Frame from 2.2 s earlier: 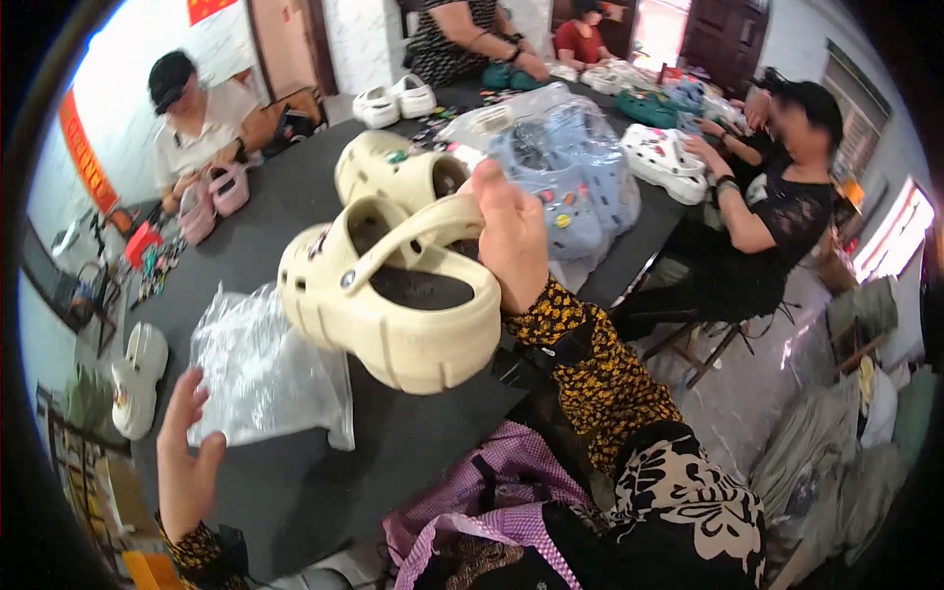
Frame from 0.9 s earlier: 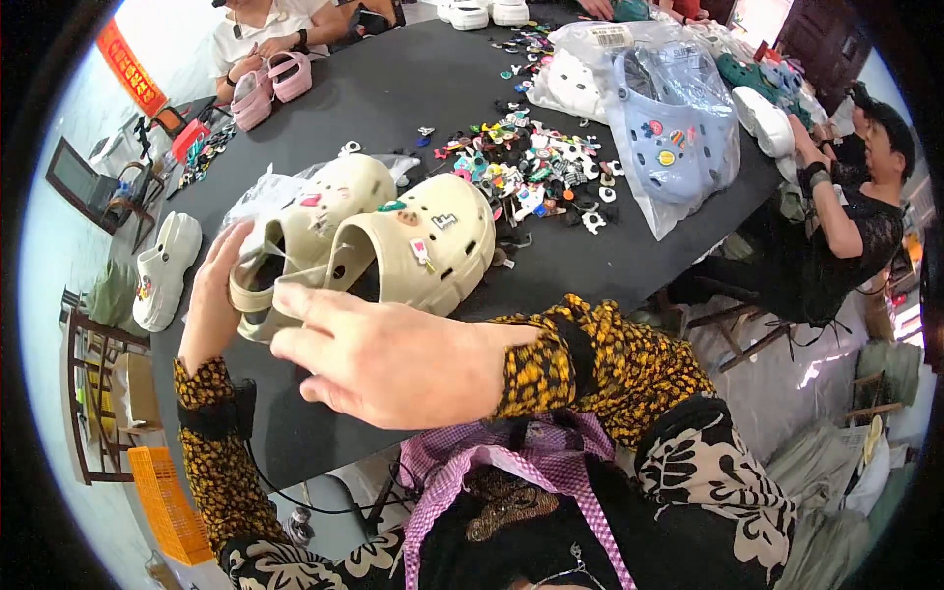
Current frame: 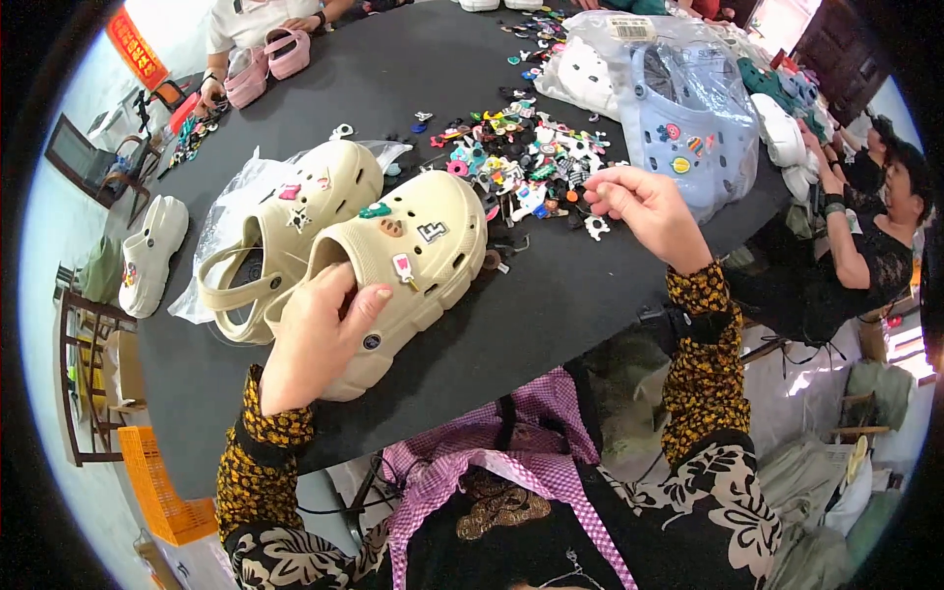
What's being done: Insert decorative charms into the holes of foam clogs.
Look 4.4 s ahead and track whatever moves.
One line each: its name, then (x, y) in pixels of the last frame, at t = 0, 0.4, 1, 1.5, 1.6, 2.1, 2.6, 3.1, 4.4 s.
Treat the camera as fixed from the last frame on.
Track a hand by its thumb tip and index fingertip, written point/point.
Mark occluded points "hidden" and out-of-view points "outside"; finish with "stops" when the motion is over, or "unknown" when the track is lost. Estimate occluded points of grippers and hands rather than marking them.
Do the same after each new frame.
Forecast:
beige clog with letter F charm: (386, 273) (360, 292) (358, 300) (349, 300) stops
left hand: (380, 285)/(362, 287) (333, 319)/(310, 335) (347, 323)/(344, 319) (346, 330)/(345, 329) (348, 332)/(346, 327) (348, 335)/(336, 344) (349, 337)/(345, 334) (348, 337)/(346, 327) (347, 340)/(337, 344)
right hand: (604, 187)/(589, 188) (569, 172)/(561, 171) (486, 141)/(476, 132) (503, 158)/(502, 151) (500, 151)/(491, 149) (482, 152)/(470, 141) (482, 128)/(470, 122) (490, 134)/(483, 134) (466, 144)/(469, 141)

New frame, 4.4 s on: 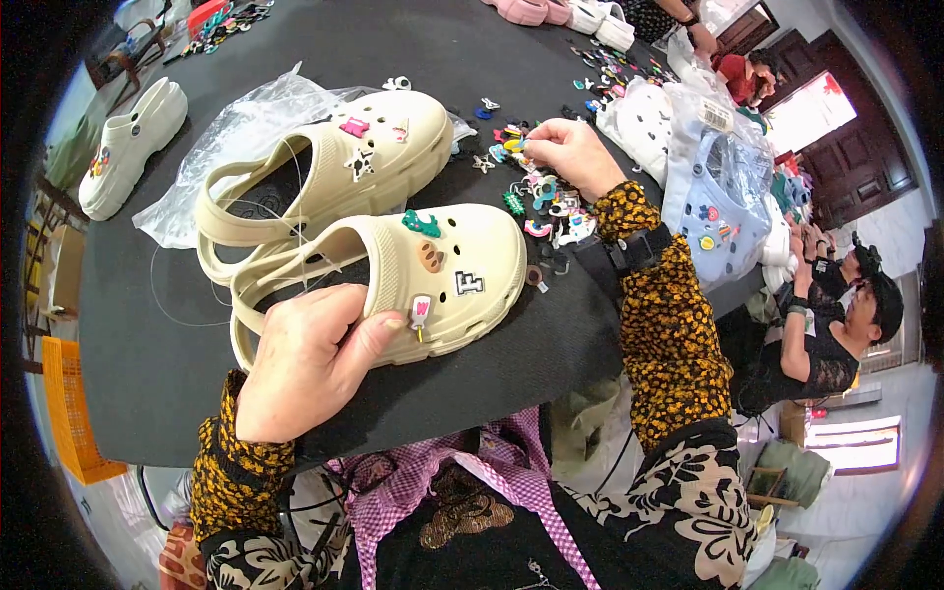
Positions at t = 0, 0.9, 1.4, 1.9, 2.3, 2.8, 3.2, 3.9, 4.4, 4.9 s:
yellow shoe charm: (515, 145) (489, 257) (481, 250) (457, 213) (458, 220) (449, 224) (448, 223) (429, 233) (445, 218) (453, 224)
left hand: (392, 322)/(369, 322) (395, 321)/(382, 311) (395, 319)/(382, 313) (399, 318)/(371, 322) (401, 320)/(373, 325) (402, 323)/(365, 330) (399, 320)/(360, 332) (403, 333)/(374, 339) (392, 302)/(369, 317) (396, 308)/(380, 316)
right hand: (527, 150)/(526, 147) (503, 244)/(499, 229) (500, 261)/(498, 245) (478, 222)/(478, 210) (482, 224)/(479, 211) (475, 241)/(466, 227) (486, 259)/(458, 233) (461, 274)/(442, 247) (504, 240)/(459, 221) (499, 260)/(485, 255)

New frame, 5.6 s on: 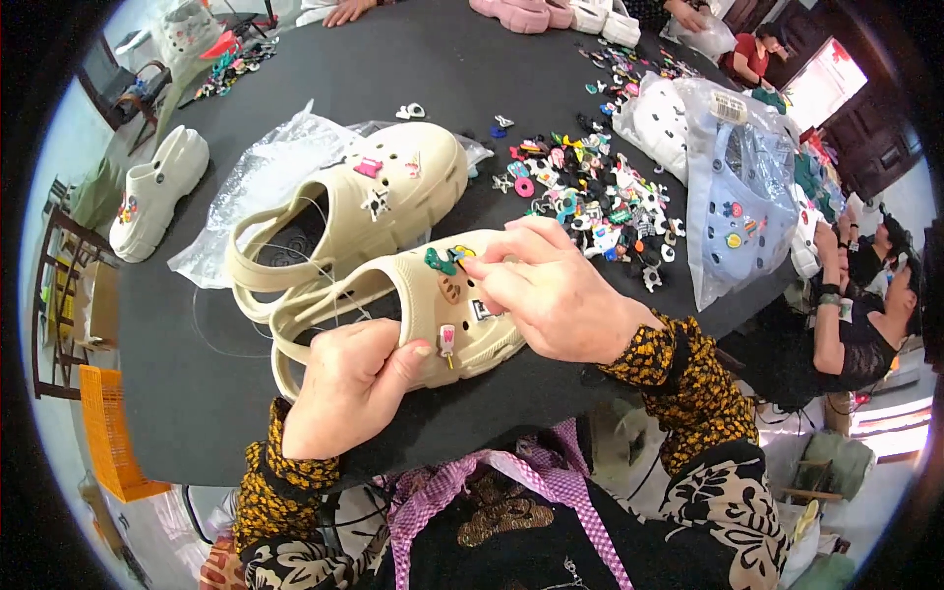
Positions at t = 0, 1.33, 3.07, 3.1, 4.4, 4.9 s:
beige clog with letter F charm: (416, 313) (427, 321) (416, 336) (416, 336) (416, 335) (408, 348)
beige clog with pink and star charms: (354, 206) (375, 215) (374, 221) (374, 221) (372, 219) (337, 229)
yellow shoe charm: (462, 255) (473, 260) (483, 257) (482, 257) (486, 256) hidden
left hand: (424, 346)/(403, 358) (367, 308)/(347, 260) (374, 305)/(359, 264) (373, 305)/(359, 264) (376, 297)/(356, 243) (209, 309)/(188, 267)
right hand: (502, 302)/(502, 298) (560, 139)/(552, 125) (444, 161)/(443, 157) (445, 164)/(444, 160) (454, 167)/(426, 158) (399, 271)/(378, 242)

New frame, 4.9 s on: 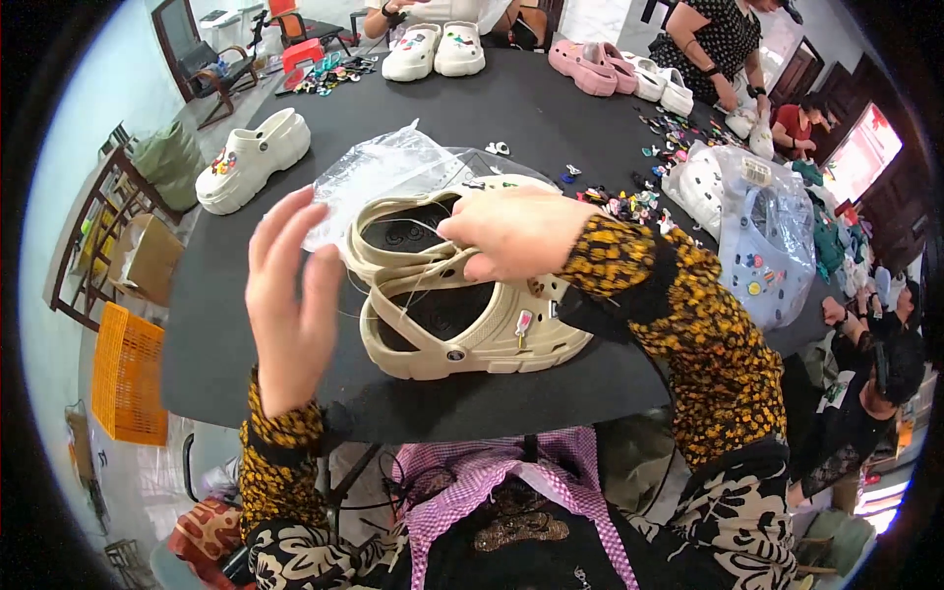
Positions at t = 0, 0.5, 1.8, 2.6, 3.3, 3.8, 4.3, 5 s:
beige clog with letter F charm: (484, 324) (540, 351) (648, 353) (648, 353) (648, 353) (673, 312) (640, 323) (650, 326)
beige clog with pink and star charms: (428, 229) (484, 243) (628, 230) stops
clear plastic bag: (386, 174) (366, 197) (600, 183) (601, 227) (612, 293) (599, 298) (653, 303) (624, 310)
yellow shoe charm: hidden hidden hidden (737, 305) (719, 301) (708, 298) (697, 293) hidden
left hand: (328, 247)/(318, 208) (370, 276)/(351, 206) (477, 118)/(538, 81) (528, 250)/(563, 217) (561, 253)/(575, 245) (569, 343)/(604, 297) (659, 332)/(632, 301) (610, 244)/(617, 225)
right hand: (481, 267)/(466, 244) (564, 270)/(551, 261) (631, 174)/(699, 35) (637, 253)/(616, 222) (646, 333)/(661, 290) (602, 354)/(613, 334) (663, 337)/(659, 312) (679, 275)/(674, 244)

